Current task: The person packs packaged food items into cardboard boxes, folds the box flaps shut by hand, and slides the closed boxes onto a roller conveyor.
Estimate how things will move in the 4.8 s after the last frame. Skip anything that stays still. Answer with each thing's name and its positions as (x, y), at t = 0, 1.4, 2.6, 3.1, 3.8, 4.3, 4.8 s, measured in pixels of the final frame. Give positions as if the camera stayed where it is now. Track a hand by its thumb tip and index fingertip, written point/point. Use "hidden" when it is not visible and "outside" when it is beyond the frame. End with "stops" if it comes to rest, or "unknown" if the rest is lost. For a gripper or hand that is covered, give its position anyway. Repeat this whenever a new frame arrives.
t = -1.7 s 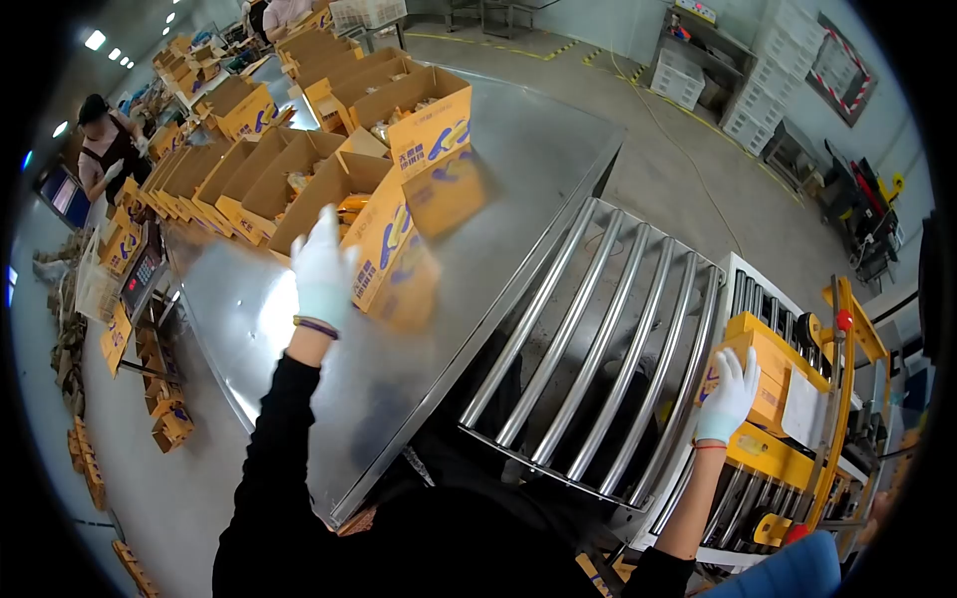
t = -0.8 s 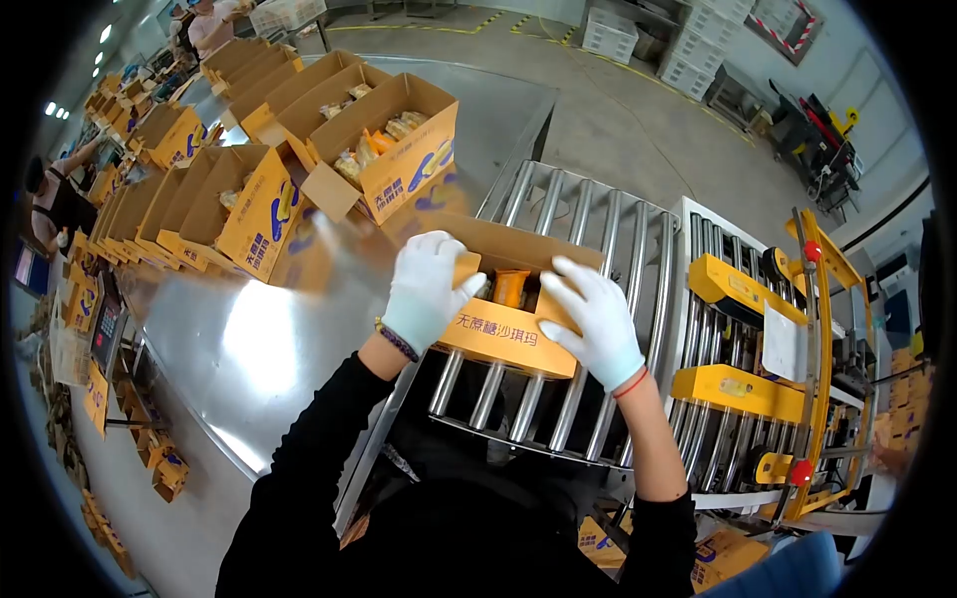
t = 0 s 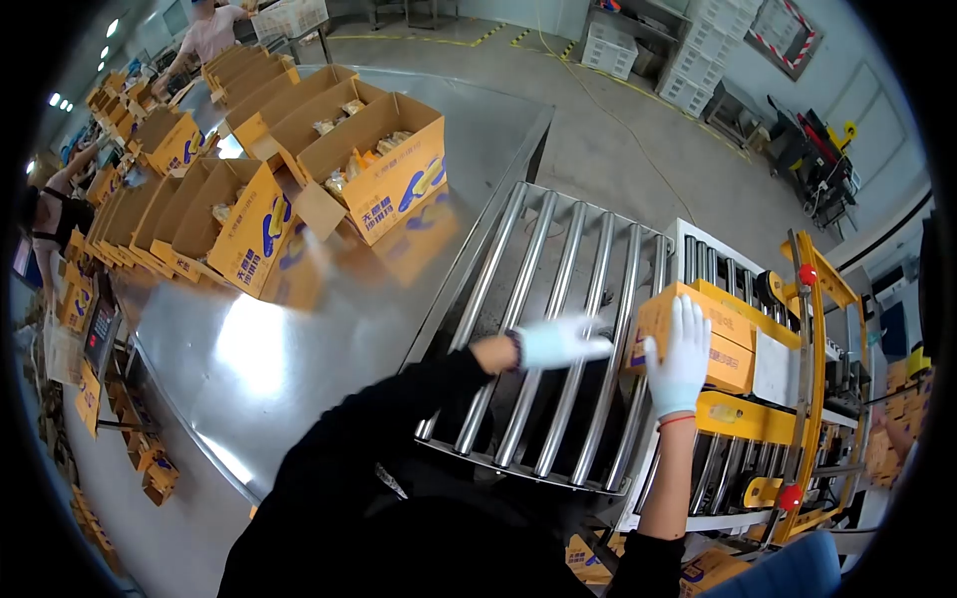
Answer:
yellow cardboard snack box: (374, 164) (529, 326) (753, 390) (753, 390) hidden hidden hidden
yellow cardboard snack box: (232, 224) (232, 224) (344, 263) (507, 336) (628, 316) (735, 355) (754, 367)
yellow cardboard snack box: (329, 127) (329, 127) (329, 127) (329, 127) (329, 127) (395, 175) (538, 324)
left hand: (612, 350)/(601, 329) (486, 289)/(458, 252) (352, 321)/(346, 315) (468, 348)/(464, 309) (587, 290)/(572, 257) (375, 195)/(363, 191) (468, 365)/(480, 334)
right hand: (649, 341)/(679, 299) (551, 342)/(579, 282) (541, 371)/(571, 315) (521, 404)/(519, 361) (623, 370)/(658, 305) (681, 341)/(695, 306) (532, 400)/(543, 340)

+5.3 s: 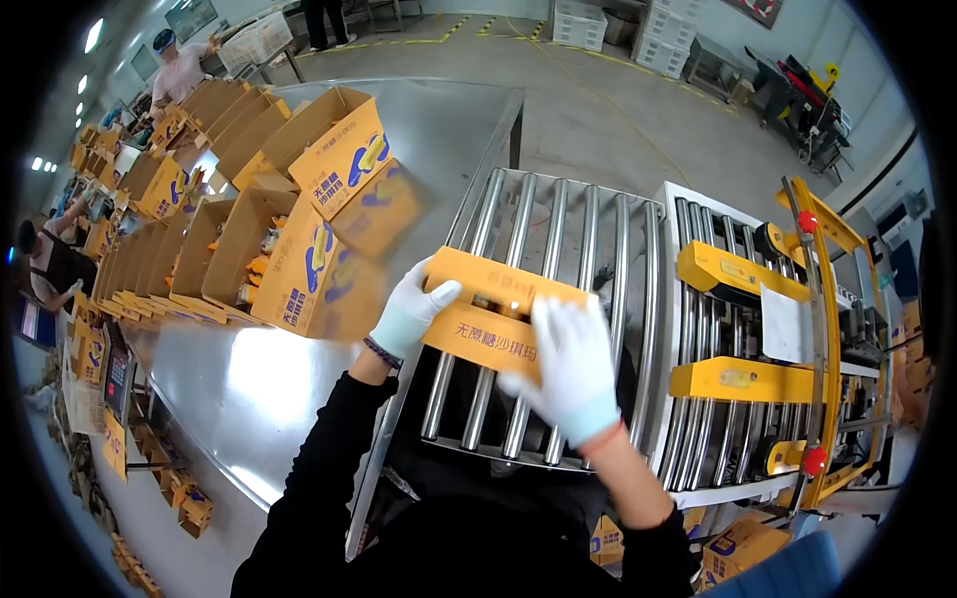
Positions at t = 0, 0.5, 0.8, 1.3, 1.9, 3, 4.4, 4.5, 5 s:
yellow cardboard snack box: (501, 314) (683, 311) (713, 325) (757, 344) hidden hidden hidden hidden hidden
yellow cardboard snack box: (272, 257) (272, 257) (272, 257) (483, 296) (532, 310) (723, 330) hidden hidden hidden
yellow cardboard snack box: (326, 147) (326, 147) (326, 147) (326, 147) (326, 147) (355, 202) (683, 318) (694, 321) (739, 394)
yellow cardboard snack box: (202, 251) (202, 251) (202, 251) (202, 251) (202, 251) (202, 251) (202, 251) (202, 251) (256, 304)
left hand: (458, 283)/(450, 256) (613, 330)/(615, 317) (272, 278)/(252, 251) (384, 279)/(392, 252) (487, 269)/(478, 250) (441, 234)/(427, 237) (619, 320)/(622, 302) (548, 313)/(547, 283) (288, 328)/(282, 334)
right hand: (518, 374)/(541, 302) (646, 321)/(679, 262) (700, 329)/(700, 293) (509, 402)/(509, 338) (543, 367)/(596, 303) (633, 337)/(660, 280) (627, 312)/(663, 253) (654, 307)/(682, 262) (568, 364)/(596, 304)

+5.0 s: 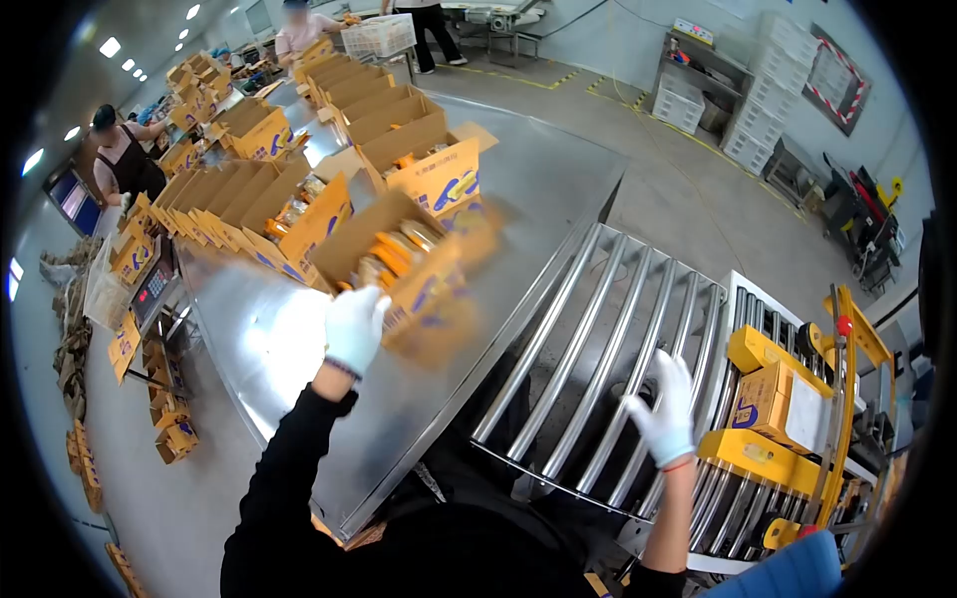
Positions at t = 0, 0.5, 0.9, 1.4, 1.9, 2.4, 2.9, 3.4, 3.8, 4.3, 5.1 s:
yellow cardboard snack box: (392, 262) (570, 339) (573, 349) (742, 364) (788, 393) (788, 393) hidden hidden hidden hidden hidden
yellow cardboard snack box: (426, 164) (426, 164) (426, 164) (426, 164) (532, 241) (606, 322) (628, 340) (749, 380) (782, 409) (782, 409) hidden
yellow cardboard snack box: (307, 217) (307, 217) (307, 217) (307, 217) (307, 217) (307, 217) (307, 217) (307, 217) (414, 290) (573, 326) (643, 322)
left hand: (386, 300)/(376, 303) (529, 356)/(520, 326) (528, 314)/(525, 297) (677, 378)/(674, 361) (500, 289)/(486, 289) (575, 334)/(565, 326) (592, 308)/(586, 298) (502, 306)/(502, 274) (465, 298)/(444, 294) (502, 320)/(503, 292) (617, 287)/(610, 282)
right hand: (626, 402)/(663, 355) (588, 387)/(601, 349) (565, 430)/(589, 371) (702, 364)/(735, 332) (620, 378)/(655, 344) (621, 374)/(626, 350) (622, 427)/(657, 371) (721, 387)/(746, 352) (612, 415)/(633, 373) (580, 400)/(574, 360) (646, 393)/(678, 334)

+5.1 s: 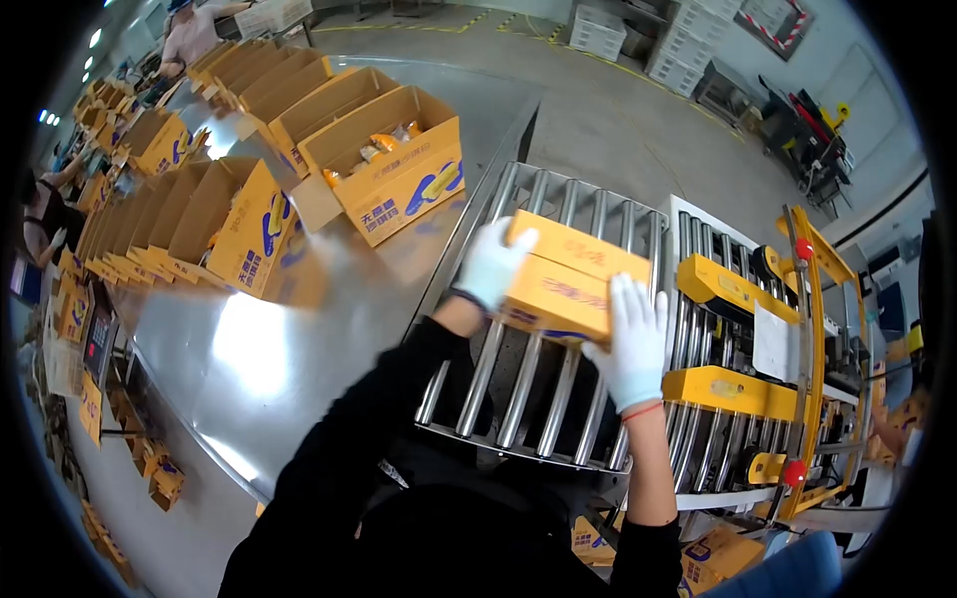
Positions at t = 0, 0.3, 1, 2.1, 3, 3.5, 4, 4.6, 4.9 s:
yellow cardboard snack box: (568, 280) (706, 312) (751, 340) hidden hidden hidden hidden hidden hidden
yellow cardboard snack box: (386, 161) (386, 161) (505, 282) (680, 307) (752, 346) hidden hidden hidden hidden
yellow cardboard snack box: (236, 224) (236, 224) (236, 224) (236, 224) (475, 290) (460, 289) (670, 303) (755, 341) (755, 341)
yellow cardboard snack box: (336, 117) (336, 117) (336, 117) (336, 117) (336, 117) (336, 117) (336, 117) (359, 141) (476, 276)
left hand: (538, 235)/(531, 229) (602, 327)/(600, 297) (370, 251)/(371, 234) (605, 327)/(604, 331) (406, 265)/(411, 261) (437, 209)/(428, 205) (620, 308)/(617, 282) (388, 171)/(377, 172) (412, 239)/(407, 198)
right hand: (592, 345)/(617, 278) (645, 321)/(693, 268) (520, 373)/(524, 319) (616, 314)/(664, 262) (502, 372)/(504, 324) (497, 340)/(544, 265) (614, 318)/(649, 261) (651, 326)/(647, 300) (519, 358)/(535, 304)

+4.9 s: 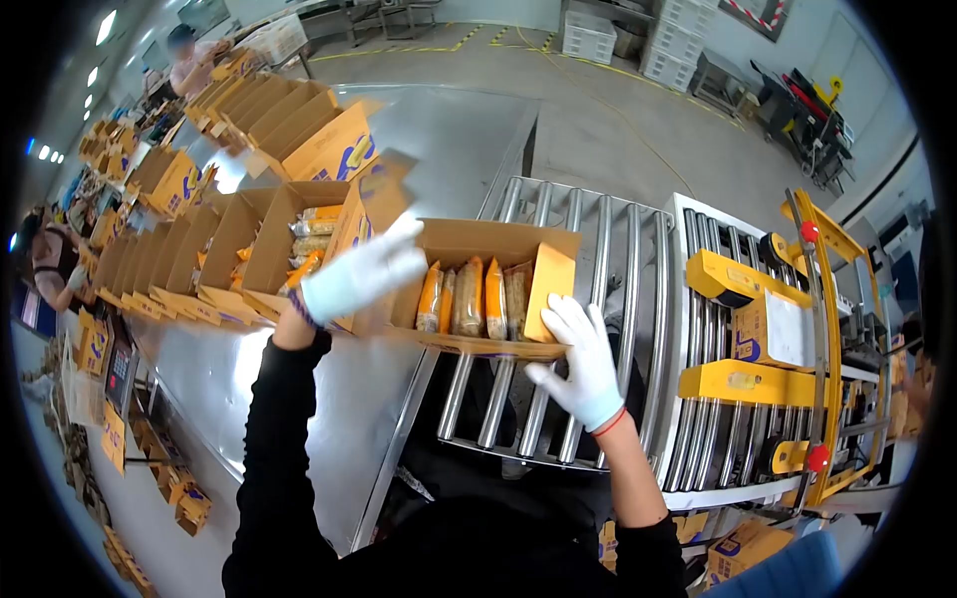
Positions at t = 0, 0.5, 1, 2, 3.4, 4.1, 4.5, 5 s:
yellow cardboard snack box: (481, 292) (498, 287) (545, 300) (788, 432) hidden hidden hidden hidden
yellow cardboard snack box: (307, 247) (307, 247) (307, 247) (360, 288) (491, 360) (633, 295) (706, 328) (730, 345)
yellow cardboard snack box: (239, 251) (239, 251) (239, 251) (239, 251) (239, 251) (239, 251) (239, 251) (497, 329)
left hand: (422, 261)/(414, 222) (489, 277)/(474, 270) (510, 267)/(497, 253) (347, 271)/(328, 268) (426, 375)/(430, 324) (594, 261)/(579, 242) (418, 271)/(397, 238) (452, 396)/(448, 369)
right hand: (534, 367)/(545, 314) (543, 326)/(548, 301) (578, 369)/(604, 306) (639, 507)/(635, 491) (507, 418)/(501, 383) (638, 340)/(663, 277) (692, 323)/(715, 285) (543, 390)/(550, 326)

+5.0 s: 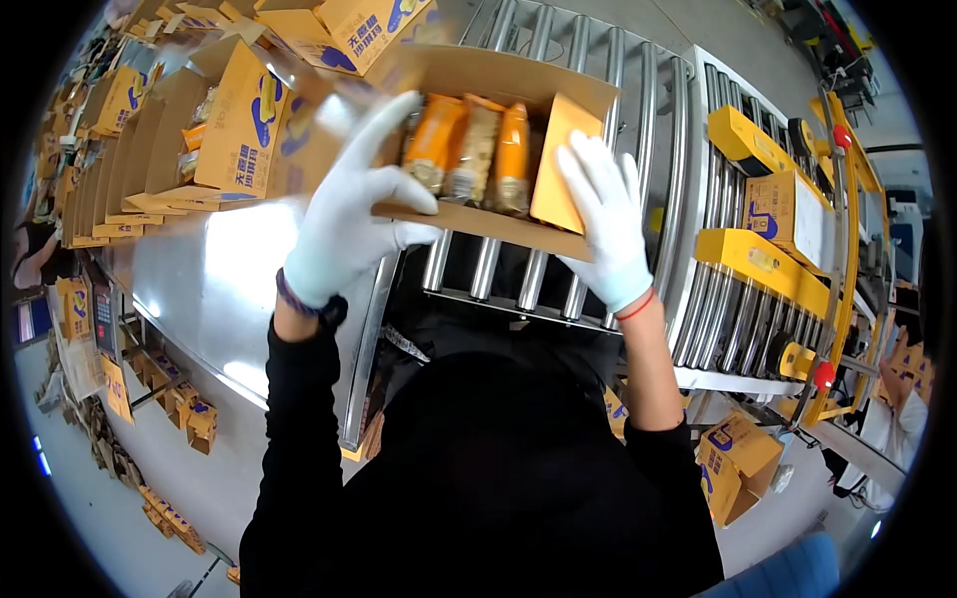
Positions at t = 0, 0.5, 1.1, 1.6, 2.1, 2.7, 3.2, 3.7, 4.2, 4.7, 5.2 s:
yellow cardboard snack box: (490, 149) (528, 145) (531, 134) (665, 109) (772, 191) (821, 210) hidden hidden hidden hidden hidden
yellow cardboard snack box: (221, 123) (221, 123) (221, 123) (221, 123) (284, 105) (501, 98) (521, 128) (771, 176) (818, 223) hidden hidden
yellow cardboard snack box: (351, 27) (351, 27) (351, 27) (351, 27) (351, 27) (351, 27) (351, 27) (351, 27) (572, 82) (564, 79) (660, 125)
left hand: (434, 239)/(426, 203) (482, 114)/(444, 81) (473, 108)/(425, 65) (588, 84)/(570, 71) (308, 169)/(277, 137) (439, 186)/(414, 130) (452, 117)/(435, 98) (637, 97)/(620, 61) (598, 42)/outside (472, 101)/(461, 82) (575, 226)/(582, 230)
right hand: (548, 231)/(561, 150) (568, 322)/(537, 254) (621, 200)/(671, 110) (634, 187)/(672, 114) (728, 172)/(732, 145) (550, 227)/(532, 181) (558, 238)/(569, 145) (691, 158)/(727, 115) (592, 220)/(670, 135) (537, 137)/(614, 66) (666, 188)/(736, 127)

